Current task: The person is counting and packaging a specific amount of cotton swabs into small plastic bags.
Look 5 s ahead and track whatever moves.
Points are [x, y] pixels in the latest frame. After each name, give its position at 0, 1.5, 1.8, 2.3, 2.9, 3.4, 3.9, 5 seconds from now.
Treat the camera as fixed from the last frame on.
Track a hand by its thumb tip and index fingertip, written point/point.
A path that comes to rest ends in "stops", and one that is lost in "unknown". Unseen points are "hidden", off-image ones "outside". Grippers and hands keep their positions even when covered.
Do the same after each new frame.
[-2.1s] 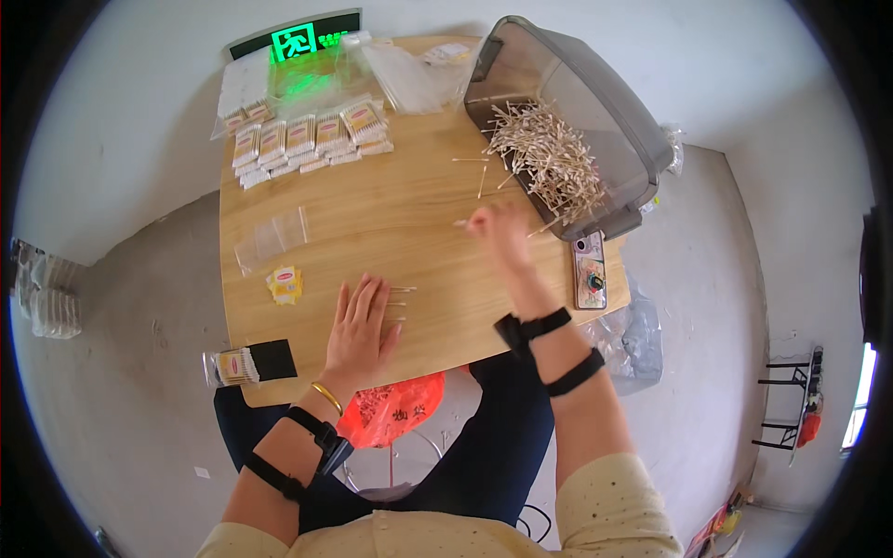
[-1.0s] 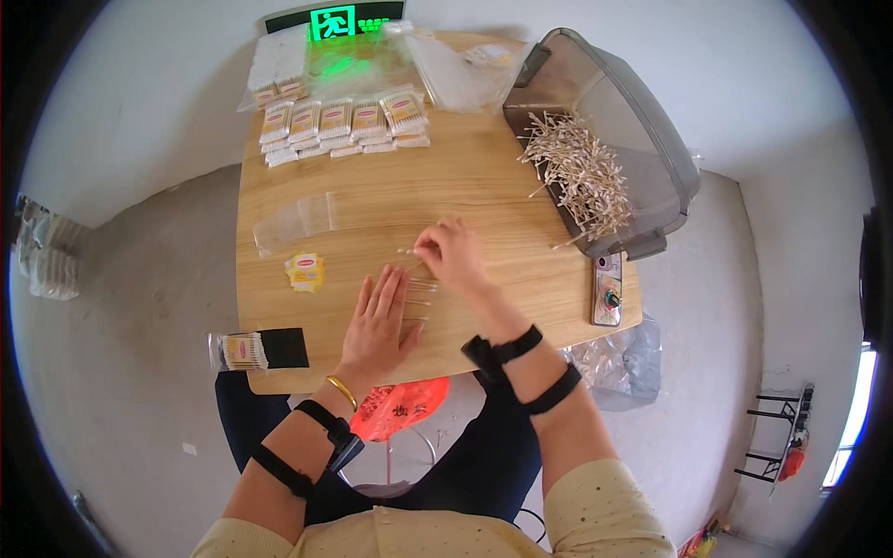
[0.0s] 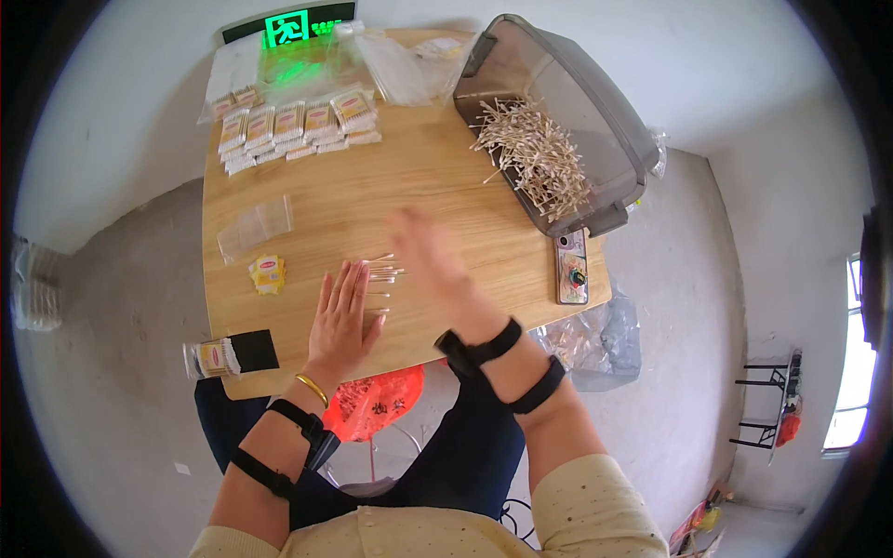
small batch of cotton swabs: [377, 279] [377, 279] [377, 279] [377, 279] [360, 273] stops
right hand: [398, 236]/[395, 229] [382, 232]/[383, 227] [516, 203]/[513, 198] [388, 230]/[387, 224] [395, 254]/[399, 240] [392, 257]/[396, 239] [395, 261]/[396, 238] [394, 253]/[395, 247]

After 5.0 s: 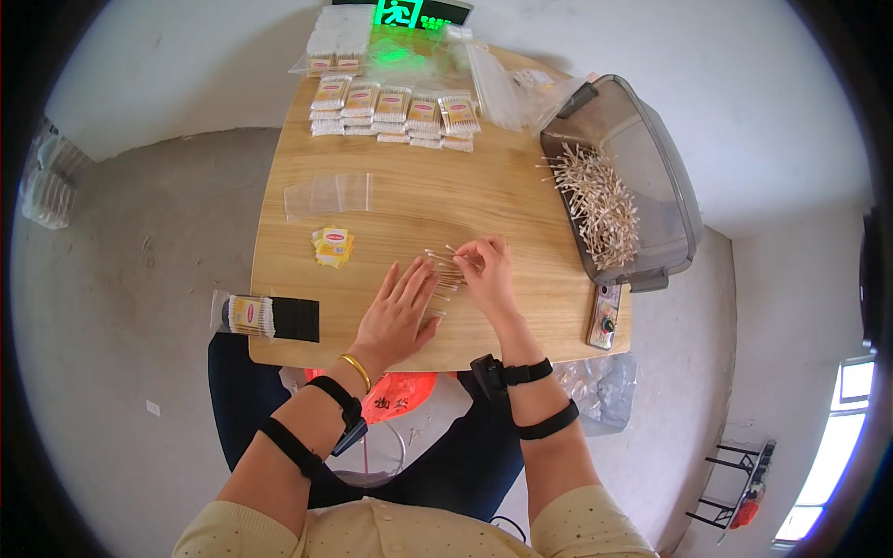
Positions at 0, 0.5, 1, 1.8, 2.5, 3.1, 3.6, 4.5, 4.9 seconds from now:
small batch of cotton swabs: [445, 275] [442, 276] [446, 277] [446, 279] [438, 286] [433, 287] [430, 286] stops
left hand: [437, 319]/[435, 274] [437, 318]/[433, 271] [437, 317]/[432, 265] [446, 305]/[444, 254] [439, 309]/[433, 258] [431, 273]/[409, 229] [425, 313]/[426, 252] [392, 296]/[395, 260] [379, 303]/[395, 289]
right hand: [456, 260]/[459, 255] [448, 250]/[447, 249] [476, 274]/[478, 267] [460, 252]/[452, 234] [491, 275]/[481, 259] [451, 266]/[444, 243] [492, 286]/[478, 267] [440, 326]/[443, 305] [431, 327]/[433, 302]

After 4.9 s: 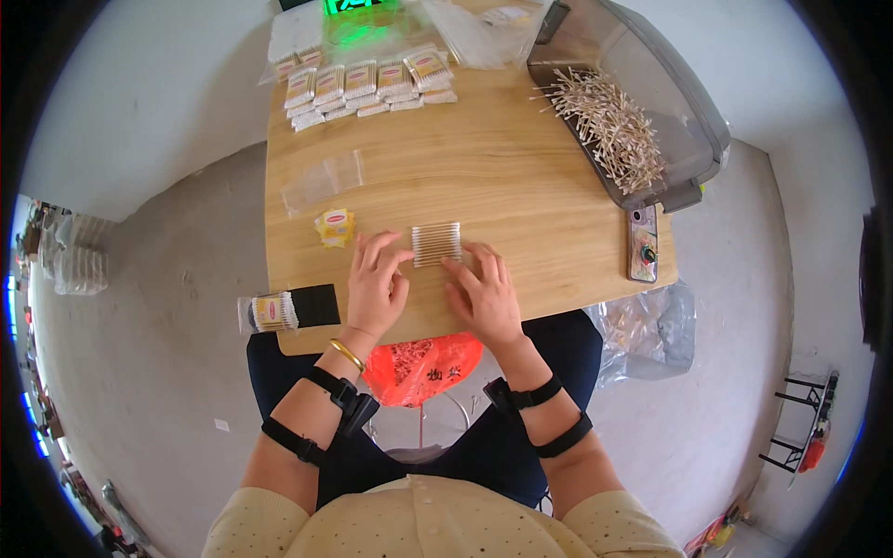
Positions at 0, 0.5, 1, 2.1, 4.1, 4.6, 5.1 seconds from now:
left hand: [396, 273]/[408, 256] [401, 277]/[418, 262] [403, 278]/[416, 266] [404, 278]/[415, 265] [429, 284]/[431, 260] [412, 267]/[415, 245] [428, 271]/[418, 224]
right hand: [452, 287]/[448, 260] [453, 286]/[449, 261] [441, 274]/[436, 249] [438, 261]/[435, 238] [446, 244]/[448, 239] [438, 342]/[438, 336] [566, 181]/[569, 169]

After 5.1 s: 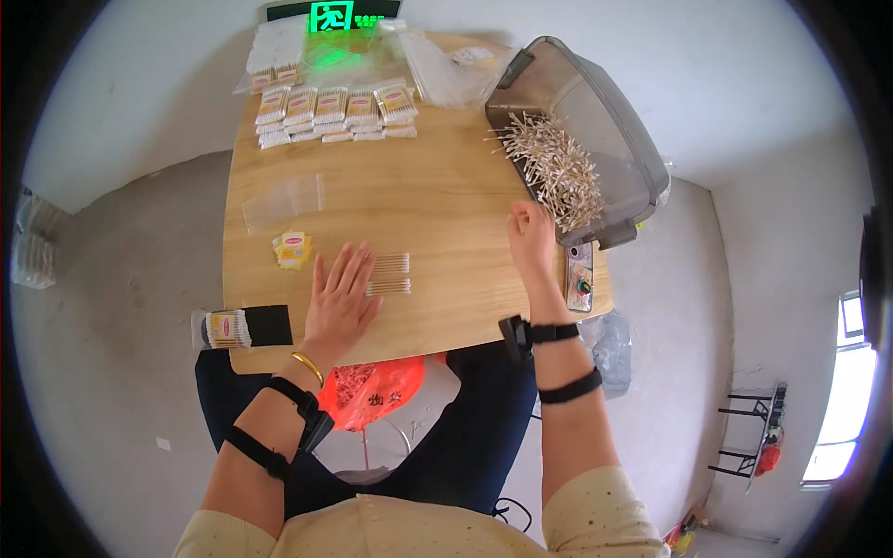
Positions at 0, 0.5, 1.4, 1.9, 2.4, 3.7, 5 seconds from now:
right hand: [510, 219]/[514, 208] [498, 162]/[504, 156] [401, 244]/[396, 241] [411, 279]/[421, 241] [381, 304]/[397, 251] [390, 298]/[388, 285] [386, 298]/[385, 272]

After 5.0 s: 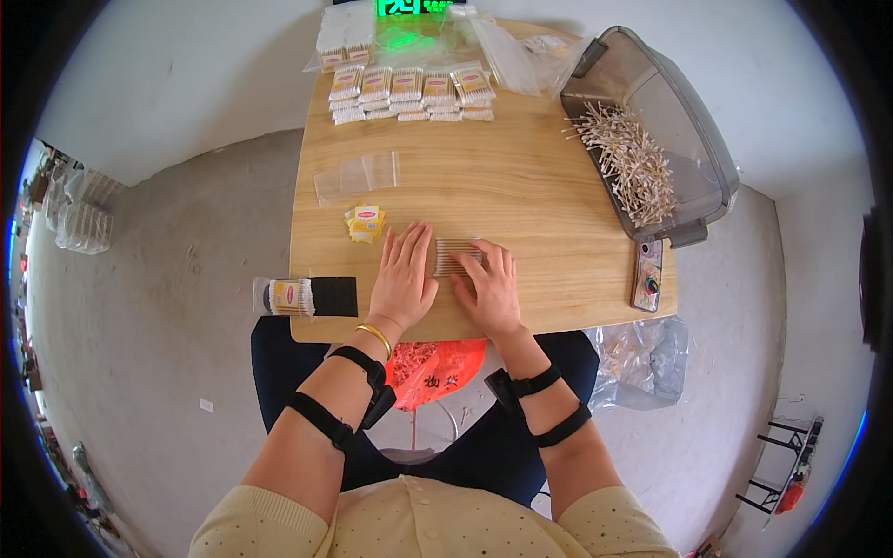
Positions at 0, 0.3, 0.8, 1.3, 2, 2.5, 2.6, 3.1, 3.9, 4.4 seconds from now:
small batch of cotton swabs: [458, 257] [457, 256] [453, 255] [448, 257] [380, 280] [335, 291] [334, 291] [328, 291] hidden hidden
right hand: [456, 278]/[457, 253] [453, 277]/[457, 246] [449, 272]/[468, 229] [441, 275]/[460, 231] [372, 298]/[383, 254] [335, 307]/[337, 266] [332, 307]/[334, 266] [334, 318]/[360, 264] [314, 313]/[331, 264] [309, 306]/[309, 278]

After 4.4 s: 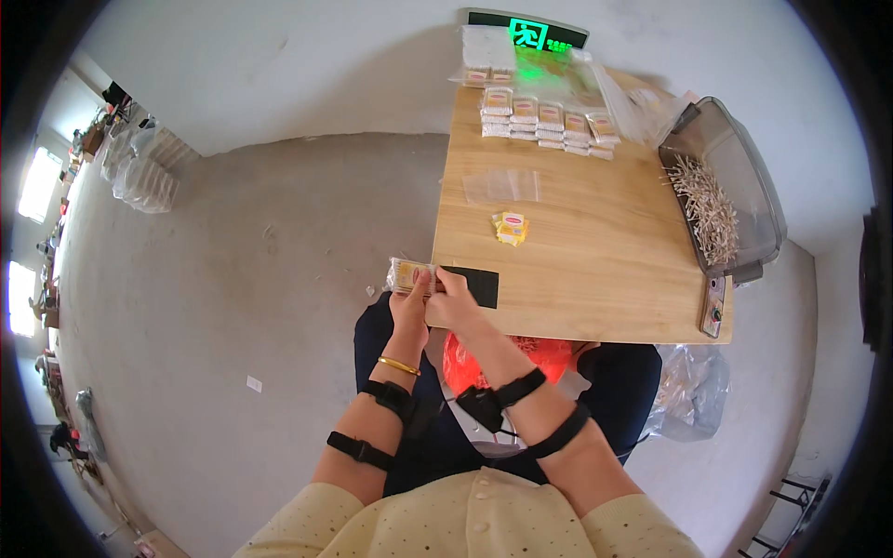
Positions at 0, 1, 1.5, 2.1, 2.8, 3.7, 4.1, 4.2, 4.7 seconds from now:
small labeled plastic bag of cotton swabs: [410, 276] [374, 273] [492, 321] [556, 389] [563, 391] [537, 319] [533, 313] [534, 313] [556, 331]
left hand: [426, 271]/[422, 267] [380, 269]/[381, 263] [448, 325]/[441, 281] [551, 367]/[550, 357] [557, 368]/[552, 363] [533, 306]/[522, 306] [534, 296]/[530, 298] [535, 300]/[531, 298] [553, 343]/[554, 326]
right hand: [433, 295]/[433, 269] [407, 289]/[403, 279] [530, 320]/[534, 314] [580, 370]/[577, 359] [582, 367]/[583, 361] [542, 306]/[551, 310] [537, 307]/[550, 313] [539, 306]/[548, 312] [559, 335]/[567, 320]

